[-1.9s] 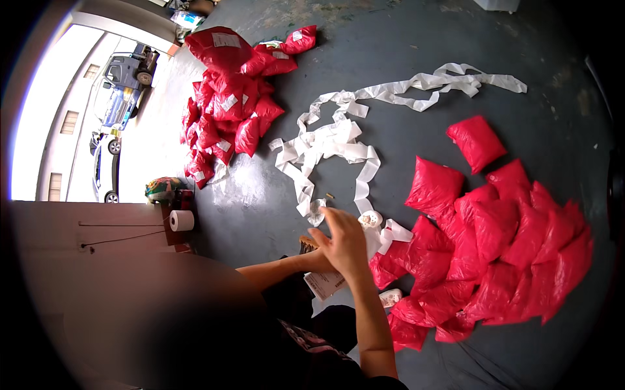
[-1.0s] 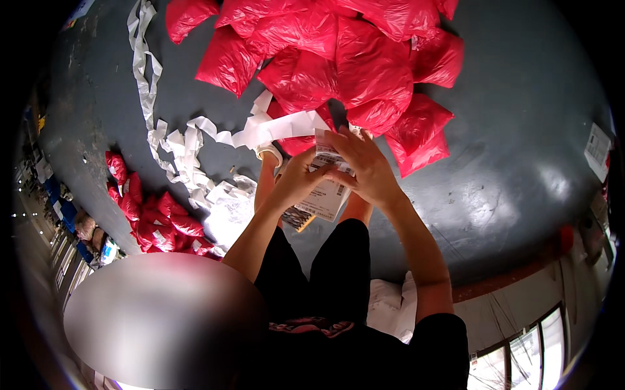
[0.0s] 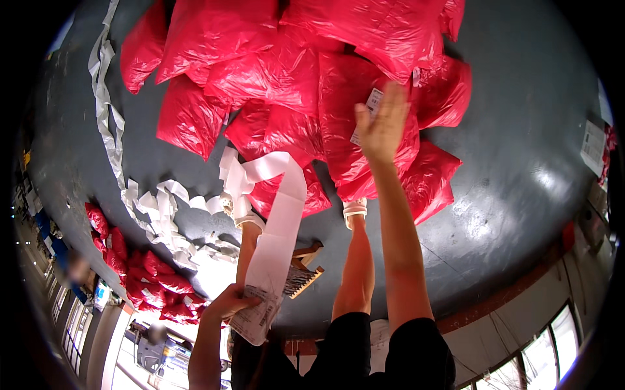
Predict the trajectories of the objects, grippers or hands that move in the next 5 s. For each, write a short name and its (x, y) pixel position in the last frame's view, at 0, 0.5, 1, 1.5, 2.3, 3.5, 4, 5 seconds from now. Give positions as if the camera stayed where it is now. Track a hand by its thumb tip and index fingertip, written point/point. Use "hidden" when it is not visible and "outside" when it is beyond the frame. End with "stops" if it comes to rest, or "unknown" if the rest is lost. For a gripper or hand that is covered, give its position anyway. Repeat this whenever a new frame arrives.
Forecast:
stack of shipping labels: (256, 314) (299, 259) (314, 261) (255, 278) (203, 241) (170, 274) (189, 283) (185, 311)
red mailer bag: (220, 34) (220, 34) (220, 34) (220, 34) (220, 34) (220, 34) (238, 31) (74, 324)
white shipping label: hidden hidden hidden hidden (211, 182) (204, 7) (252, 13) (68, 322)
left hand: (259, 301)/(262, 292) (310, 250)/(315, 221) (321, 250)/(320, 222) (259, 268)/(264, 249) (216, 221)/(222, 178) (170, 268)/(181, 250) (185, 278)/(196, 258) (182, 306)/(186, 281)
right hand: (358, 106)/(391, 84) (354, 197)/(355, 150) (335, 221)/(326, 212) (402, 8)/outside (207, 164)/(212, 152) (209, 40)/(201, 15) (264, 26)/outside (173, 131)/(178, 133)

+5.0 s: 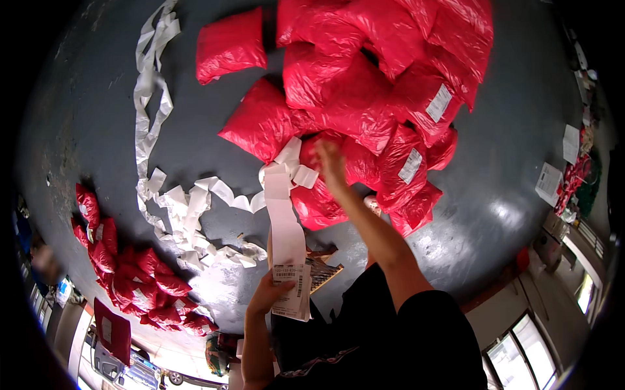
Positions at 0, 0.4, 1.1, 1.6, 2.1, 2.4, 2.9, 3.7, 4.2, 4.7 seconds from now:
stack of shipping labels: (291, 291) (316, 286) (297, 262) (332, 301) (293, 313) (302, 317) (286, 302) (357, 268) (322, 260) (329, 255)
red mailer bag: (402, 166) (402, 166) (402, 166) (402, 166) (391, 152) (394, 150) (154, 372) hidden hidden hidden
white shipping label: (410, 166) (410, 166) (410, 166) (410, 166) (397, 154) (363, 195) outside hidden hidden hidden
white shipping label: hidden hidden hidden hidden hidden hidden hidden hidden (434, 106) (355, 112)
left hand: (294, 284)/(291, 264) (321, 277)/(317, 265) (301, 272)/(303, 263) (337, 298)/(333, 289) (296, 305)/(294, 299) (304, 310)/(305, 304) (280, 295)/(283, 291) (356, 255)/(352, 245) (326, 250)/(324, 239) (332, 246)/(330, 236)
right hand: (319, 144)/(316, 146) (392, 90)/(387, 98) (230, 274)/(229, 268) (368, 209)/(369, 205) (372, 176)/(381, 181) (390, 158)/(394, 167) (230, 338)/(225, 317) (361, 252)/(354, 238) (437, 112)/(432, 102) (348, 96)/(370, 76)

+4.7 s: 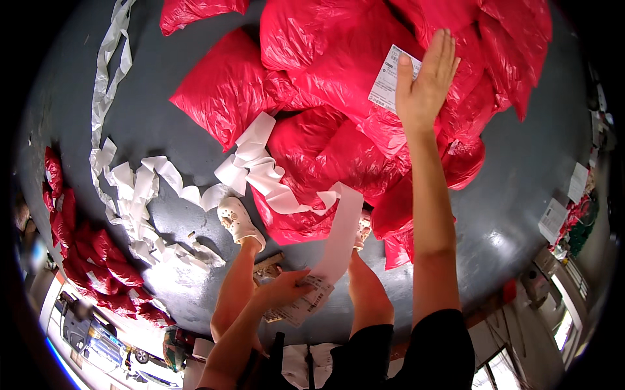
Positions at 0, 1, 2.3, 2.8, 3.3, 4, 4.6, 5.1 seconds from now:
stack of shipping labels: (304, 298) (294, 316) (297, 317) (290, 343) (284, 344) (223, 353) (234, 354) (212, 382)
red mailer bag: (394, 210) (419, 229) (311, 216) (311, 216) (311, 216) (311, 216) (321, 198) (130, 301)
white shipping label: (394, 80) (388, 91) stops
white shipping label: hidden hidden hidden hidden hidden (321, 196) (343, 191) hidden
left hand: (310, 287)/(309, 270) (302, 296)/(302, 300) (303, 317)/(288, 282) (293, 341)/(290, 315) (283, 347)/(282, 321) (226, 346)/(226, 332) (233, 350)/(236, 336) (209, 387)/(214, 369)
right hand: (384, 56)/(428, 33) (432, 248)/(427, 266) (335, 266)/(353, 239) (311, 313)/(307, 298) (308, 306)/(304, 304) (301, 204)/(313, 179) (347, 232)/(354, 230) (177, 260)/(187, 263)

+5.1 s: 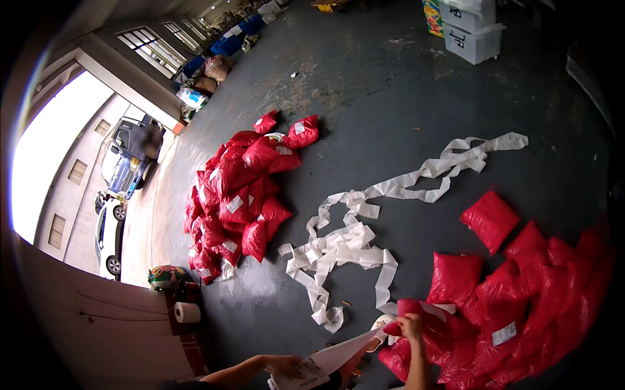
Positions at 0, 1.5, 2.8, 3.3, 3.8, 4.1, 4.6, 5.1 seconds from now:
stack of shipping labels: (298, 375) outside outside outside outside outside outside (400, 371)
left hand: (303, 377)/(307, 371) outside outside outside outside outside outside (406, 368)/(409, 363)
right hand: (393, 320)/(394, 325) (471, 352)/(467, 355) outside outside outside outside outside (482, 375)/(479, 372)

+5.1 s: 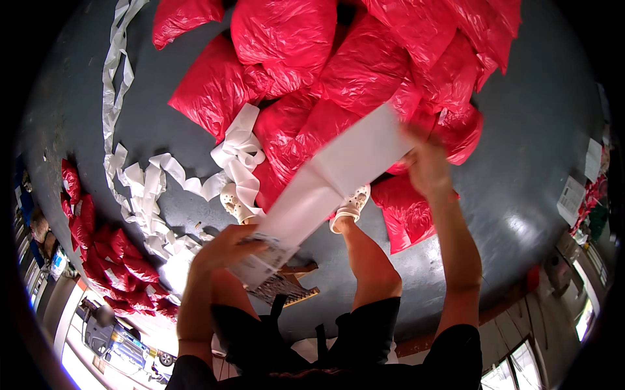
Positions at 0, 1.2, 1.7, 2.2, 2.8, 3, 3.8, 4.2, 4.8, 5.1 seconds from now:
stack of shipping labels: (260, 259) (244, 176) (240, 181) (203, 193) (226, 186) (231, 196) (210, 215) (189, 227) (189, 191) (197, 180)
red mailer bag: (186, 18) (186, 18) (186, 18) (186, 18) (186, 18) (186, 18) (186, 18) (186, 18) outside (167, 31)
white shipping label: (366, 146) (376, 79) stops
white shipping label: hidden (254, 106) (263, 60) (274, 21) (266, 28) stops
white shipping label: hidden hidden hidden hidden hidden (225, 171) (187, 158) (196, 96) (191, 104) (191, 104)
left hand: (262, 248)/(266, 232) (254, 168)/(246, 141) (245, 182)/(240, 154) (205, 192)/(197, 169) (227, 179)/(229, 166) (236, 189)/(240, 174) (207, 207)/(208, 193) (179, 216)/(179, 206) (181, 184)/(183, 173) (194, 180)/(191, 162)
right hand: (408, 137)/(396, 136) (252, 97)/(254, 84) (239, 145)/(241, 143) (270, 51)/(259, 29) (231, 120)/(229, 92) (228, 153)/(223, 144) (199, 137)/(201, 140) (216, 112)/(198, 88) (223, 8)/outside (177, 57)/(186, 51)

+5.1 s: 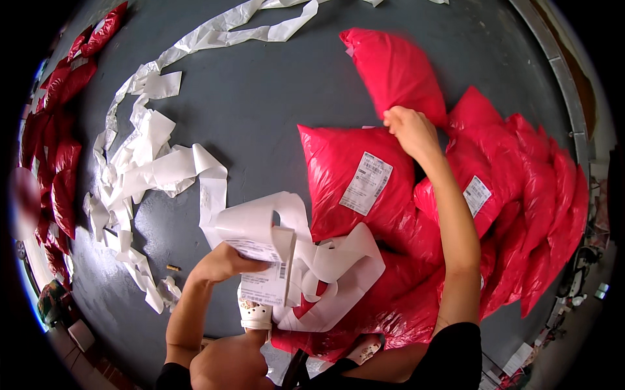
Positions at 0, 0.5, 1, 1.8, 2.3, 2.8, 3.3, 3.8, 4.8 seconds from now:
stack of shipping labels: (266, 270) (292, 248) (272, 268) (229, 254) (230, 309) hidden hidden outside outside
red mailer bag: (395, 76) (379, 85) (379, 85) (376, 93) (391, 89) (466, 387) hidden hidden hidden
red mailer bag: (356, 180) (356, 180) (356, 180) (356, 180) (356, 180) (356, 180) (356, 180) (356, 180) (368, 193)
white shipping label: (366, 183) (366, 183) (366, 183) (366, 183) (366, 183) (366, 183) (366, 183) (366, 183) (374, 197)
white shipping label: hidden (297, 169) (355, 157) (381, 87) outside hidden hidden hidden hidden
left hand: (266, 269)/(269, 235) (297, 247)/(294, 214) (269, 272)/(282, 226) (230, 251)/(231, 209) (230, 306)/(217, 263) unknown
right hand: (384, 116)/(388, 120) (318, 158)/(347, 106) (375, 128)/(359, 135) (362, 98)/(380, 93) (417, 89)/(423, 107) (555, 313)/(548, 344) unknown

